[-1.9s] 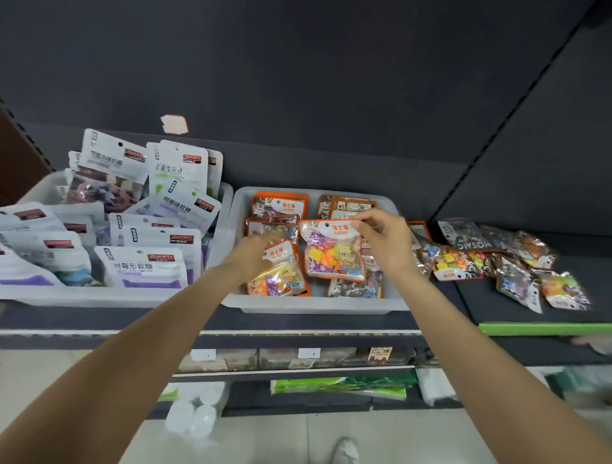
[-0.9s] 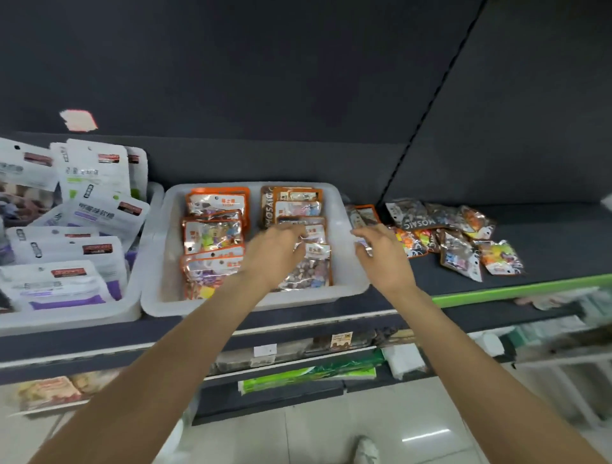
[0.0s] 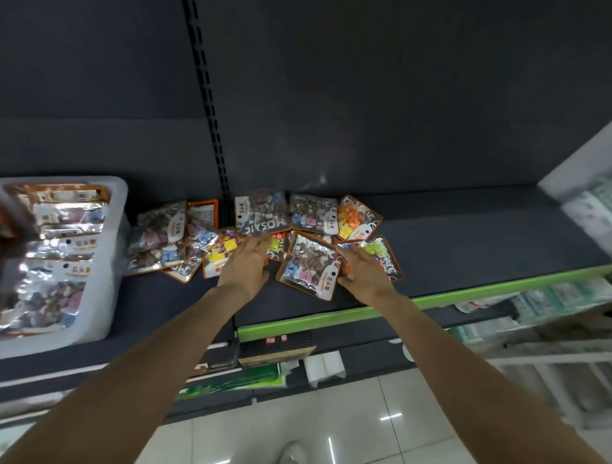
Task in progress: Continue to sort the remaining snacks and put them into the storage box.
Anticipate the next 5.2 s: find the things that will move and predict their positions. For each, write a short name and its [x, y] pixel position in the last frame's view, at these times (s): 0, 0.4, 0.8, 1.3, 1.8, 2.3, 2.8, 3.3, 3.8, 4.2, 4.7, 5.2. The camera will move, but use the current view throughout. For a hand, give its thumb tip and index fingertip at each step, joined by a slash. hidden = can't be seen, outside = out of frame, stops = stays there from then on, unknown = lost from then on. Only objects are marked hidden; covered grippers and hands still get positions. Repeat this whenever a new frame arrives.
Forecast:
orange packet of yellow and red candy: [222, 253] [267, 246] [321, 238] [322, 226] [111, 219] outside outside hidden hidden hidden hidden hidden
orange packet of green and red candy: [380, 257] [379, 256] [364, 262] [366, 243] [219, 216] outside outside outside outside outside outside outside
left hand: [263, 270]/[269, 234] [247, 243]/[244, 250] [319, 212]/[317, 212] [314, 213]/[320, 212] [89, 191]/[101, 185] outside outside outside outside outside [82, 251]/[98, 238] [265, 240]/[260, 205]
right hand: [340, 275]/[338, 242] [339, 271]/[343, 241] [360, 277]/[369, 243] [378, 233]/[375, 225] [213, 186]/[198, 186] outside outside outside outside outside [153, 258]/[159, 244] [310, 238]/[320, 207]

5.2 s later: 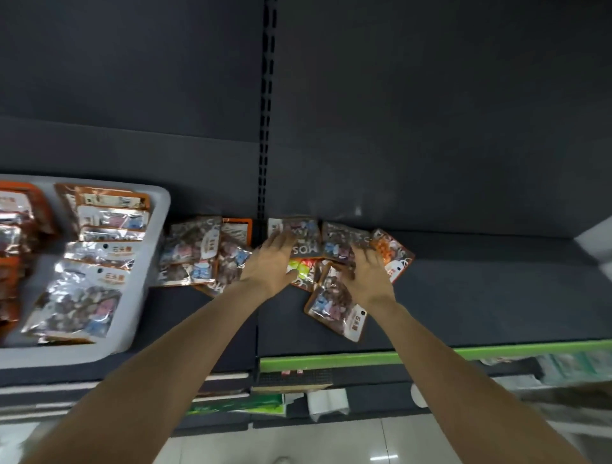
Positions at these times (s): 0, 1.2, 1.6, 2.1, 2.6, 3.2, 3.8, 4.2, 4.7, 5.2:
brown stone-candy packet: [296, 236] [39, 254] [54, 307] [19, 325] stops
brown stone-candy packet: [342, 242] [198, 246] [105, 272] [39, 296] [73, 296] [69, 293] [69, 293] [69, 293] [69, 293] hidden
brown stone-candy packet: [193, 240] [193, 240] [193, 240] [193, 240] [193, 240] [193, 240] [191, 240] [151, 232] [62, 215] [40, 306]
brown stone-candy packet: hidden hidden hidden [290, 241] [290, 241] [290, 241] [288, 237] [278, 229] [176, 232] [53, 258]
left hand: [296, 268]/[295, 231] [11, 216]/[26, 207] [27, 301]/[54, 255] outside/[9, 262] [24, 296]/[45, 268] [215, 275]/[222, 253] [206, 261]/[198, 244] [197, 223]/[204, 213] outside/[12, 176] outside/[12, 270]
right hand: [341, 271]/[354, 240] [189, 213]/[185, 214] [70, 230]/[63, 233] outside [89, 287]/[85, 272] [269, 281]/[278, 261] [294, 249]/[295, 239] [295, 219]/[295, 216] [192, 212]/[195, 204] [63, 235]/[71, 225]

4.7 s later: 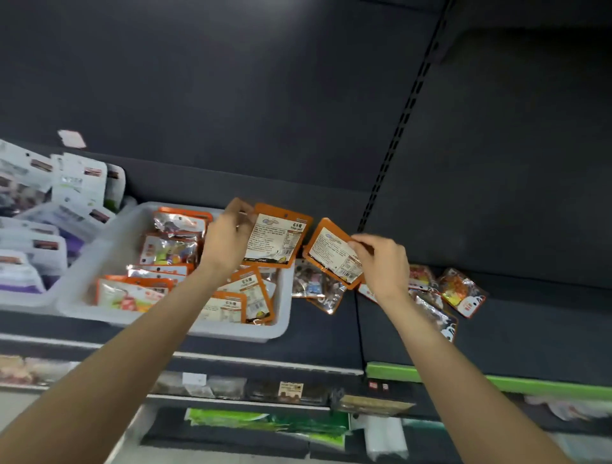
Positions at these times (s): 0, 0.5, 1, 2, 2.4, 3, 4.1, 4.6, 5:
brown stone-candy packet: [275, 235] [238, 296] [223, 307] stops
brown stone-candy packet: [335, 253] [272, 262] [244, 261] [246, 294] stops
orange candy packet with printed back label: [333, 258] [333, 258] [333, 258] [333, 258] [333, 258] [329, 266] [246, 214] [154, 238] [150, 243]
orange packet of mixed-colour candy: [381, 291] [381, 291] [381, 291] [381, 291] [381, 291] [387, 294] [307, 225] [194, 226] [169, 241]
left hand: [247, 214]/[251, 210] [217, 270]/[221, 270] [206, 278]/[209, 266] [340, 274]/[346, 257] [342, 292]/[333, 267] [332, 264]/[303, 241] [221, 190]/[222, 191] [124, 214]/[129, 211] [135, 233]/[142, 229]
right hand: [353, 240]/[349, 234] [288, 247]/[287, 242] [257, 245]/[256, 239] [372, 285]/[377, 269] [377, 293]/[372, 260] [378, 269]/[378, 263] [326, 206]/[326, 211] [212, 207]/[214, 209] [190, 220]/[190, 220]

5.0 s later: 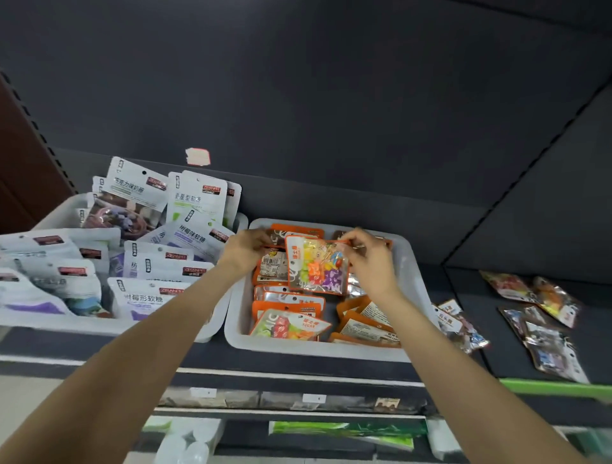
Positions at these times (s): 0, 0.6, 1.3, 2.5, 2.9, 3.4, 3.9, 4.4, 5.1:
orange candy packet with printed back label: [274, 262] [290, 251] [290, 251] [290, 251] [290, 251] [290, 251] hidden hidden hidden
orange packet of mixed-colour candy: [318, 265] [286, 278] [284, 281] [284, 281] [284, 281] [284, 281] [284, 281] [284, 281] hidden
orange packet of pink and yellow candy: [509, 286] [509, 286] [509, 286] [518, 278] [519, 280] [450, 263] [292, 255] [283, 247] [283, 247]
packet of orange and yellow candy: [557, 300] [557, 300] [557, 300] [536, 298] [549, 292] [505, 273] [369, 258] [312, 273] [297, 277]
left hand: [266, 254]/[273, 249] [272, 258]/[274, 235] [477, 282]/[477, 271] [530, 278]/[523, 275] [541, 265]/[538, 263] [470, 248]/[473, 244] [281, 236]/[288, 234] [271, 261]/[278, 254] [272, 268]/[276, 254]
right hand: [342, 244]/[340, 243] [311, 268]/[309, 253] [508, 303]/[501, 289] [551, 314]/[562, 289] [584, 290]/[578, 283] [534, 256]/[528, 251] [390, 236]/[382, 235] [318, 245]/[312, 245] [312, 264]/[311, 255]

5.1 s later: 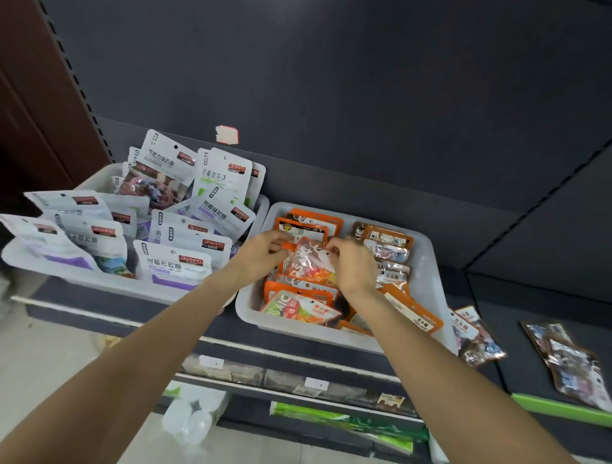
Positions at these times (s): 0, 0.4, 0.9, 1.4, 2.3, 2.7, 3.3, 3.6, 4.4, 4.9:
packet of orange and yellow candy: [312, 263] [328, 267] [301, 262] stops
brown stone-candy packet: [578, 372] [578, 372] [578, 372] [578, 372] [581, 366] [599, 331] [499, 265] [459, 253] [418, 290] [418, 290]
brown stone-candy packet: [481, 338] [481, 338] [481, 338] [478, 340] [514, 338] [557, 305] [412, 254] [391, 263] hidden hidden
brown stone-candy packet: [462, 329] [462, 329] [462, 329] [462, 329] [462, 329] [462, 329] [462, 329] [462, 329] [462, 329] [460, 342]
left hand: [288, 250]/[293, 237] [327, 250]/[328, 229] [522, 319]/[522, 299] [495, 339]/[478, 299] [512, 308]/[517, 308] [551, 280]/[556, 281] [403, 225]/[402, 222] [387, 240]/[391, 239] [420, 265]/[424, 246] [483, 341]/[472, 307]
right hand: [328, 250]/[327, 242] [355, 254]/[355, 232] [537, 341]/[537, 322] [557, 363]/[567, 327] [580, 333]/[573, 327] [596, 313]/[586, 314] [512, 250]/[508, 249] [485, 244]/[484, 245] [475, 291]/[471, 279] [524, 346]/[529, 330]

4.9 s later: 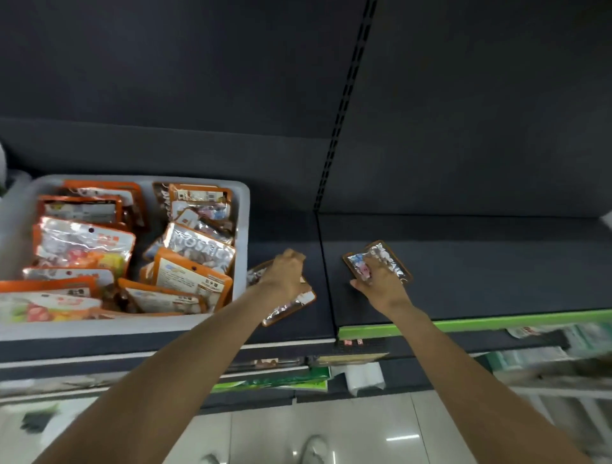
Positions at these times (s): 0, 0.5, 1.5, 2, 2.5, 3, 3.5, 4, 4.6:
brown stone-candy packet: [377, 264] [365, 272] [240, 198] [196, 245] [210, 255] stops
brown stone-candy packet: [282, 292] [292, 297] [155, 178] [158, 202] [199, 221] [209, 227] stops
left hand: [308, 284]/[303, 251] [292, 264]/[293, 254] [105, 165]/[103, 155] [119, 187]/[117, 181] [157, 222]/[168, 214] [163, 209]/[162, 184] [151, 194]/[150, 180] [123, 177]/[129, 177] [160, 193]/[165, 179]
right hand: [352, 279]/[364, 260] [359, 284]/[369, 252] [257, 179]/[256, 181] [194, 244]/[187, 228] [215, 229]/[224, 197] [214, 208]/[214, 177] [208, 195]/[207, 183] stops

